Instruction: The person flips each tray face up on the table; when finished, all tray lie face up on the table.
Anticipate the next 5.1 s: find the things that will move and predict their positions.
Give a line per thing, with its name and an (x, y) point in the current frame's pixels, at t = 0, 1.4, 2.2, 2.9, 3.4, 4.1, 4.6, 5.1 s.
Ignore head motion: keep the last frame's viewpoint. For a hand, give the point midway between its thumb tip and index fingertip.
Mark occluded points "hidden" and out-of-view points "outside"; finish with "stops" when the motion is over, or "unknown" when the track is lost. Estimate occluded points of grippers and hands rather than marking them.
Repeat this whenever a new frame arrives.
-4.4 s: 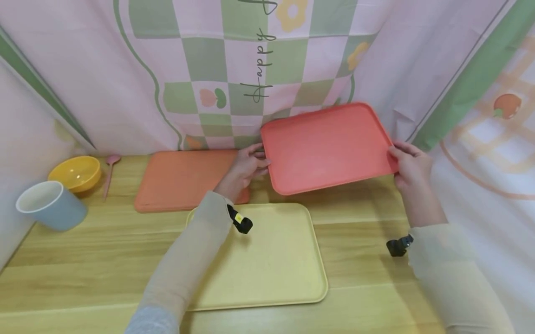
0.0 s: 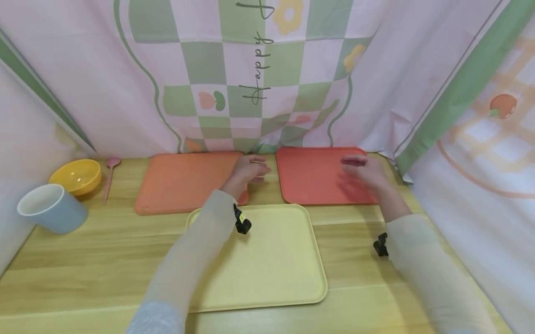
left hand: (279, 165) (232, 164) (197, 170) (169, 173) (158, 175) (150, 177) stops
right hand: (353, 163) (303, 165) (284, 169) (270, 169) (256, 171) stops

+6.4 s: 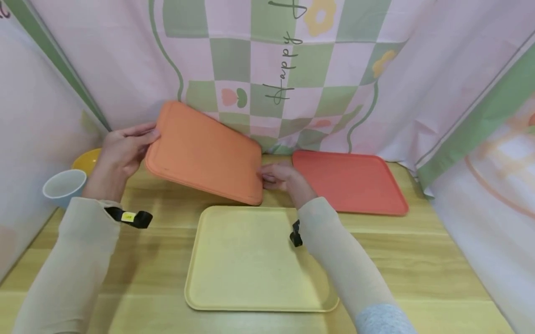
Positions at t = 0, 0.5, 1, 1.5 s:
orange tray: (206, 154) (215, 142) (226, 134) (238, 134)
left hand: (170, 127) (192, 103) (213, 90) (234, 86)
right hand: (269, 170) (270, 168) (273, 152) (270, 135)

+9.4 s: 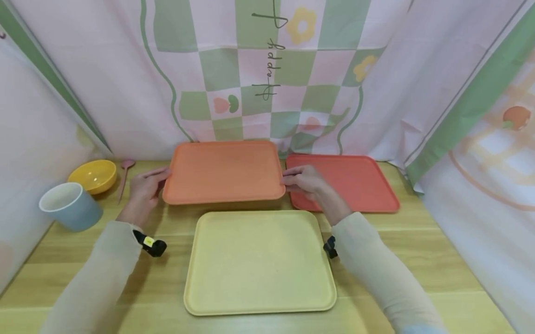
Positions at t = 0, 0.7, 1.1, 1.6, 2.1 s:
orange tray: (224, 173) (215, 174) (212, 176) (209, 180) (210, 182)
left hand: (181, 169) (176, 175) (175, 177) (174, 178) (171, 182)
right hand: (293, 176) (279, 181) (274, 184) (272, 190) (273, 192)

